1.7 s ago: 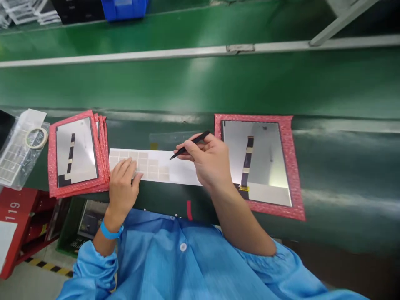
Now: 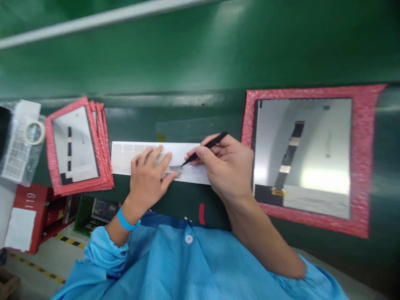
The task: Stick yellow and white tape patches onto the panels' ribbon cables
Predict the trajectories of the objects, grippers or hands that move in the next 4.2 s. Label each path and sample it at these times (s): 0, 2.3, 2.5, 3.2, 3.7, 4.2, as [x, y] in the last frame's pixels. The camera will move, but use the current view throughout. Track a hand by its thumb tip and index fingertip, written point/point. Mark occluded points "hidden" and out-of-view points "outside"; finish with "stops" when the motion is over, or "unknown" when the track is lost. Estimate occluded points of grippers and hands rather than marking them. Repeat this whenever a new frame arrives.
black tweezers: [204, 148] outside outside outside outside outside
small pale tape patch: [176, 170] [297, 164] [327, 162] [340, 183] [329, 187] [328, 187]
left hand: [179, 175]/[174, 156] [271, 203]/[274, 192] [268, 200]/[278, 190] [278, 196]/[294, 187] [291, 198]/[304, 191] [293, 200]/[309, 193]
right hand: [195, 147]/[204, 148] outside outside outside [376, 154]/[395, 161] [371, 154]/[384, 161]

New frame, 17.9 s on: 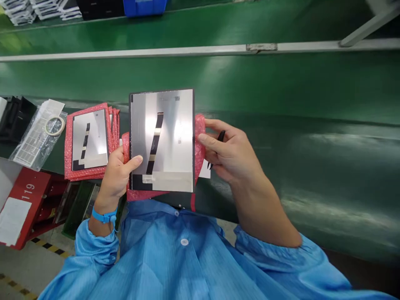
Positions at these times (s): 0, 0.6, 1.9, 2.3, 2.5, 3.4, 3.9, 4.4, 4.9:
black tweezers: [217, 147] [227, 161] [206, 163] [205, 162] [209, 167] [210, 170] [210, 172] [211, 173] [212, 170]
display panel on red bubble wrap: [162, 142] [187, 149] stops
small pale tape patch: [149, 178] [180, 178] stops
left hand: [148, 157]/[145, 147] [173, 163]/[171, 158] [175, 183]/[179, 172] stops
right hand: [198, 136]/[197, 125] [240, 142]/[227, 158] [197, 161]/[201, 165] [194, 160]/[200, 166] [200, 164]/[201, 169] [199, 169]/[201, 169] [198, 171]/[201, 173] [198, 172]/[201, 174] [201, 167]/[204, 170]

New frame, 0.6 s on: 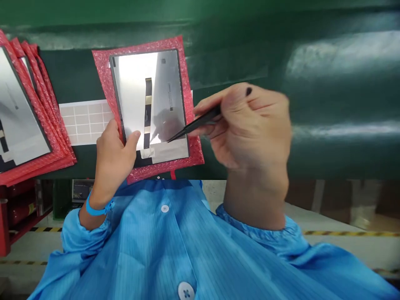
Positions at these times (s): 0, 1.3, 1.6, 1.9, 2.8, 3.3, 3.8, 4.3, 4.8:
black tweezers: [208, 116] [178, 124] [177, 123] [182, 129] [184, 134] [184, 138] [186, 137] [187, 133] [188, 133]
left hand: [137, 133]/[134, 126] [145, 157]/[147, 143] stops
right hand: [235, 73]/[207, 110] [166, 124]/[172, 128] [162, 124]/[171, 129] [170, 128]/[172, 134] [170, 136]/[172, 135] [169, 139]/[173, 141] [169, 140]/[173, 142] [172, 133]/[176, 136] [173, 131]/[175, 136]

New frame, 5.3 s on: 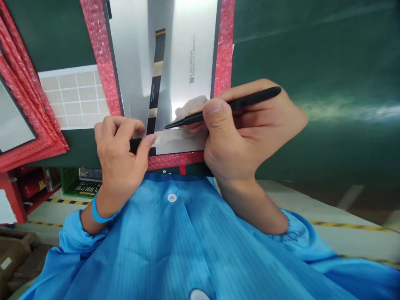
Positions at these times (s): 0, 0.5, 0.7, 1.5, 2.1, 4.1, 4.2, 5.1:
black tweezers: [223, 108] [214, 114] [210, 113] [199, 118] [198, 123] hidden hidden hidden
display panel on red bubble wrap: [162, 73] [161, 84] [156, 90] [160, 100] [151, 127] hidden hidden hidden
white sheet of tape patches: [75, 97] [75, 97] [75, 97] [75, 97] [75, 97] [75, 97] [122, 111] [153, 110]
left hand: [150, 134]/[144, 133] [125, 148]/[120, 131] [132, 140]/[106, 125] [135, 141]/[115, 132] [129, 127]/[116, 122] unknown
right hand: [207, 98]/[206, 113] [205, 100]/[206, 112] [209, 99]/[203, 110] [200, 104]/[192, 115] [205, 114]/[191, 111] unknown

